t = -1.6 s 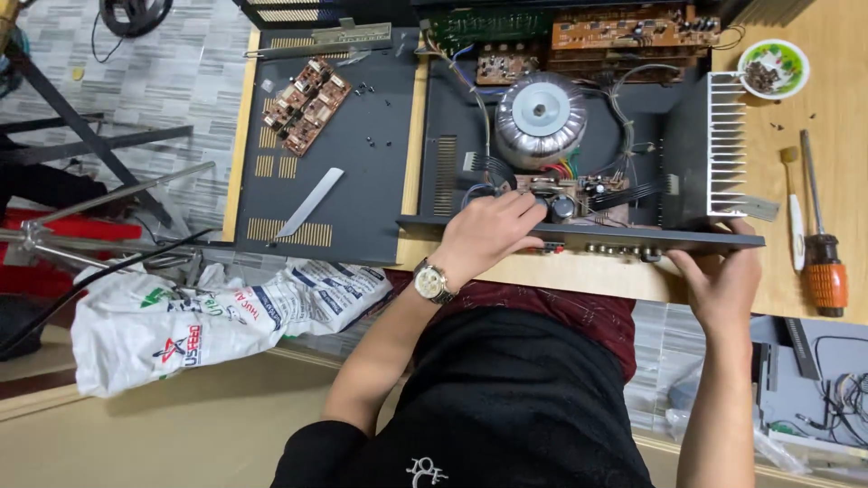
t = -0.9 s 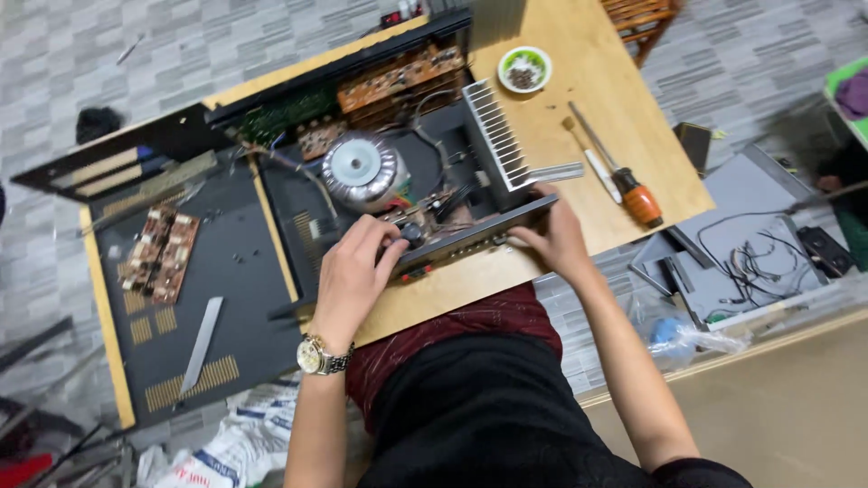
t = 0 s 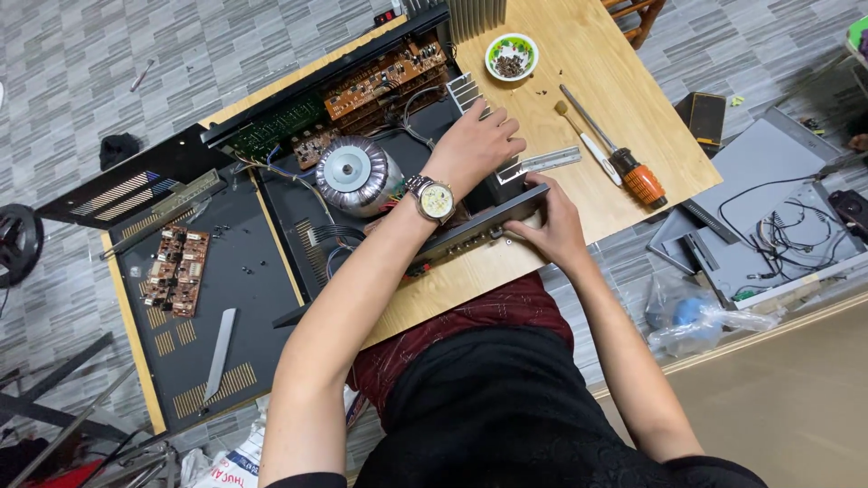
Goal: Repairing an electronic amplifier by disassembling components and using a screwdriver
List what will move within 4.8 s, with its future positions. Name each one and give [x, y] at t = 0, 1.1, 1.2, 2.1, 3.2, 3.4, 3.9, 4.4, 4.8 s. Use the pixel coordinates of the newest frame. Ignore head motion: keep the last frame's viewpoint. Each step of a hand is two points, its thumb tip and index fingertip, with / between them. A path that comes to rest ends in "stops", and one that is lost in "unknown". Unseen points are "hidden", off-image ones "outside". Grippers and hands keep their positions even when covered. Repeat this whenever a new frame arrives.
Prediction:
orange-handled screwdriver: [617, 155] [617, 155] [617, 155] [617, 155] [617, 155] [617, 155] [618, 162] [562, 235] [506, 271]
finned aluminium heat sink: [483, 131] [489, 141] [489, 141] [499, 148] stops
small screw: hidden hidden hidden hidden hidden hidden [284, 281] [317, 272] [336, 263]
left hand: [512, 143]/[508, 146] [505, 172]/[521, 160] [510, 172]/[519, 163] [349, 178]/[351, 179] [232, 262]/[235, 266] [232, 259]/[227, 259] [283, 284]/[277, 284] [312, 275]/[313, 275] [331, 267]/[329, 265]
right hand: [502, 225]/[526, 179] [503, 221]/[528, 173] [503, 221]/[528, 173] [511, 221]/[531, 193] [619, 161]/[635, 177] [609, 172]/[625, 170] [615, 170]/[630, 160] [578, 247]/[574, 225] [523, 283]/[518, 257]

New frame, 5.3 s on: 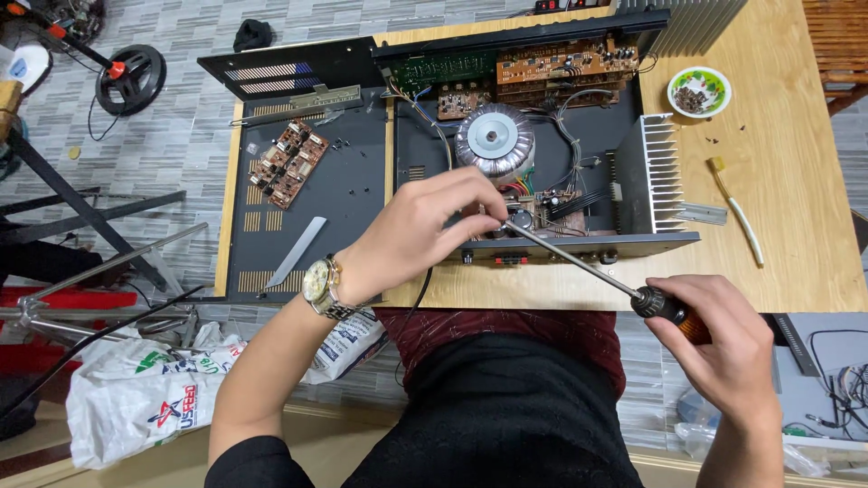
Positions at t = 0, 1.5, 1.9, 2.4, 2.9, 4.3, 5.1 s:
orange-handled screwdriver: [637, 296] [722, 378] [718, 374] [719, 375] [717, 376] [706, 370] [704, 367]
small screw: [505, 222] [675, 259] [675, 256] [677, 256] [676, 256] [671, 253] [667, 251]
left hand: [498, 220]/[500, 219] [648, 205]/[657, 221] [644, 207]/[653, 221] [653, 209]/[655, 220] [648, 207]/[657, 219] [634, 380]/[623, 373] [669, 434]/[673, 418]
right hand: [650, 316]/[655, 285] [704, 383]/[714, 403] [698, 376]/[708, 394] [697, 377]/[711, 396] [697, 379]/[715, 397] [691, 375]/[694, 383] [689, 374]/[690, 378]

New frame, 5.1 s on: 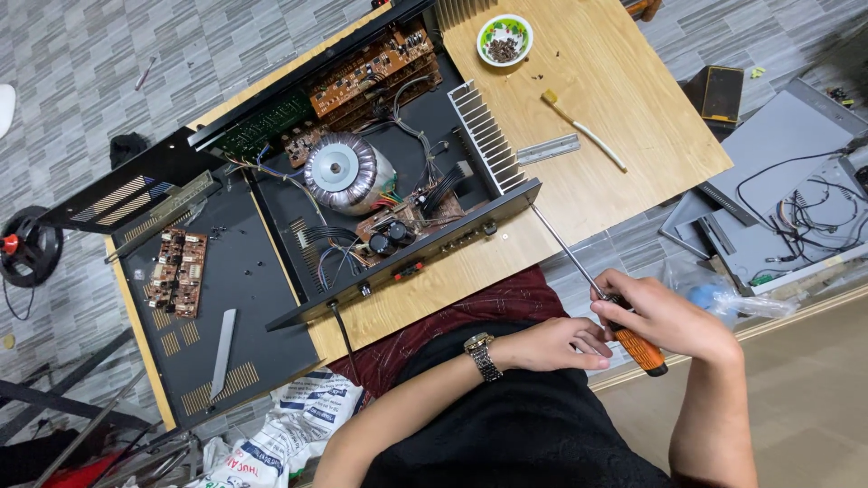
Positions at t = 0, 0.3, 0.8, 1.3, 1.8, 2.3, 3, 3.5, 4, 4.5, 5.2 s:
orange-handled screwdriver: [602, 294] [600, 293] [600, 294] [590, 302] [587, 302] [586, 303] [583, 303] [603, 296] [609, 297] [595, 299] [587, 300]
left hand: [605, 366]/[609, 346] [617, 377]/[619, 353] [630, 369]/[636, 328] [631, 365]/[631, 344] [625, 364]/[621, 328] [623, 375]/[609, 337] [622, 357]/[625, 343] [623, 349]/[630, 333] unknown
right hand: [593, 306]/[599, 307] [591, 306]/[597, 307] [592, 302]/[594, 307] [571, 284]/[579, 285] [566, 270]/[568, 281] [565, 263]/[564, 276] [557, 254]/[559, 276] [567, 246]/[577, 274] [571, 239]/[579, 263] [557, 233]/[567, 257] [556, 225]/[556, 248]

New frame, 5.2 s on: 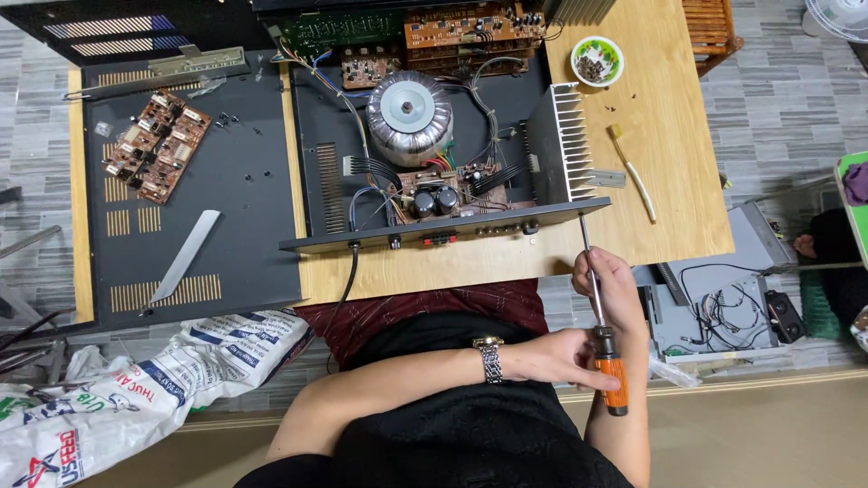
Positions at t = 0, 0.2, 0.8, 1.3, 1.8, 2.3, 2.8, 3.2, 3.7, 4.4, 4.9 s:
orange-handled screwdriver: [601, 325] [598, 324] [601, 323] [603, 325] [610, 326] [611, 319] [606, 298] [605, 277] [617, 290] [512, 372] [517, 381]
left hand: [617, 391]/[613, 372] [622, 390]/[616, 377] [617, 392]/[619, 371] [626, 394]/[612, 376] [622, 392]/[611, 383] [454, 202]/[463, 206] [260, 172]/[272, 168] [258, 164]/[272, 166] [260, 156]/[268, 145] [466, 301]/[467, 297] [446, 316]/[442, 311]
right hand: [591, 248]/[581, 269] [588, 247]/[579, 269] [588, 248]/[582, 271] [589, 248]/[587, 270] [595, 264]/[598, 292] [598, 270]/[601, 296] [599, 272]/[602, 300] [598, 273]/[605, 302] [609, 292]/[618, 321] [483, 345]/[503, 372] [475, 356]/[495, 377]

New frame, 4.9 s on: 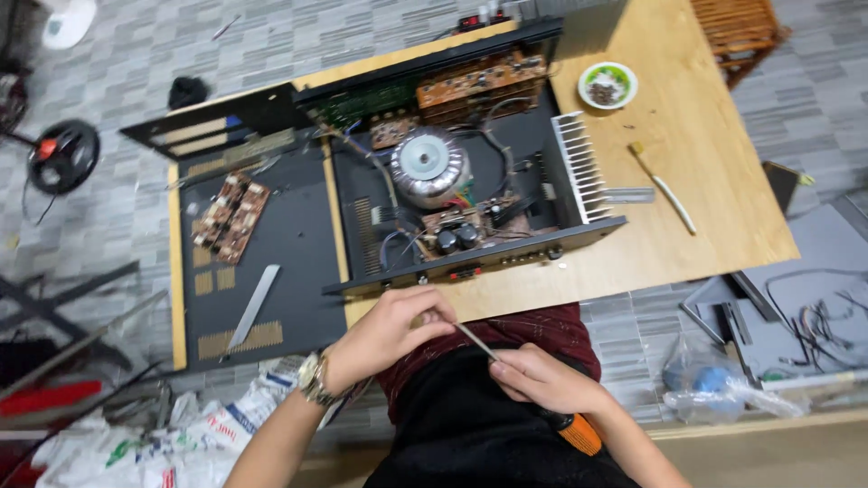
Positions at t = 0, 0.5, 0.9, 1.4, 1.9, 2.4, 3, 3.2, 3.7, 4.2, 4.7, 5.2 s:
orange-handled screwdriver: [533, 390] [543, 390] [544, 391] [543, 395] [543, 394] [544, 399] [543, 400] [547, 393] [607, 358] [626, 349] [624, 344] [625, 342]
small screw: [454, 323] [461, 319] [459, 322] [460, 322] [460, 326] [465, 331] [460, 327] [473, 308] [611, 241] [593, 243] [591, 239] [588, 236]
left hand: [455, 329]/[451, 325] [459, 319]/[459, 321] [461, 318]/[460, 319] [459, 318]/[462, 319] [458, 327]/[462, 328] [469, 335]/[472, 334] [462, 327]/[463, 328] [470, 322]/[475, 300] [607, 396]/[599, 383] [641, 383]/[642, 360] [640, 377]/[638, 355] [643, 374]/[638, 353]
right hand: [489, 367]/[513, 387] [493, 364]/[516, 382] [490, 364]/[515, 383] [492, 365]/[517, 381] [493, 365]/[515, 383] [487, 365]/[512, 380] [485, 362]/[503, 380] [496, 347]/[507, 362] [606, 288]/[594, 302] [599, 285]/[607, 294] [597, 282]/[604, 290] [597, 280]/[603, 287]

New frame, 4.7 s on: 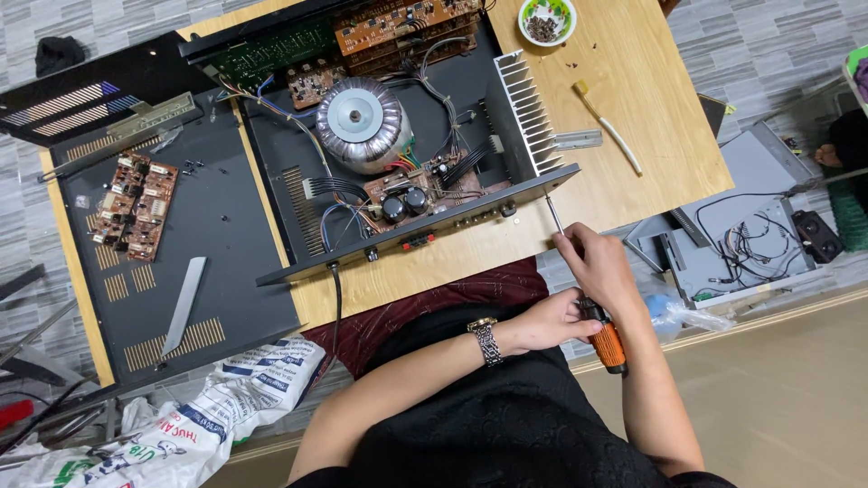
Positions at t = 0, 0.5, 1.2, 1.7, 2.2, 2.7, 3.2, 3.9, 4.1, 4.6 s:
left hand: [603, 328]/[599, 305] [605, 324]/[599, 303] [611, 333]/[602, 316] [609, 335]/[599, 321] [611, 344]/[598, 319] [612, 344]/[606, 323] [611, 349]/[606, 323] [623, 335]/[614, 328] [615, 346]/[620, 325] [616, 342]/[603, 328]
right hand: [557, 240]/[565, 247] [557, 238]/[563, 244] [557, 228]/[560, 245] [553, 228]/[556, 243] [550, 229]/[554, 241] [552, 224]/[554, 241] [546, 228]/[556, 228] [561, 258]/[571, 258] [561, 254]/[569, 258] [565, 247]/[564, 256]

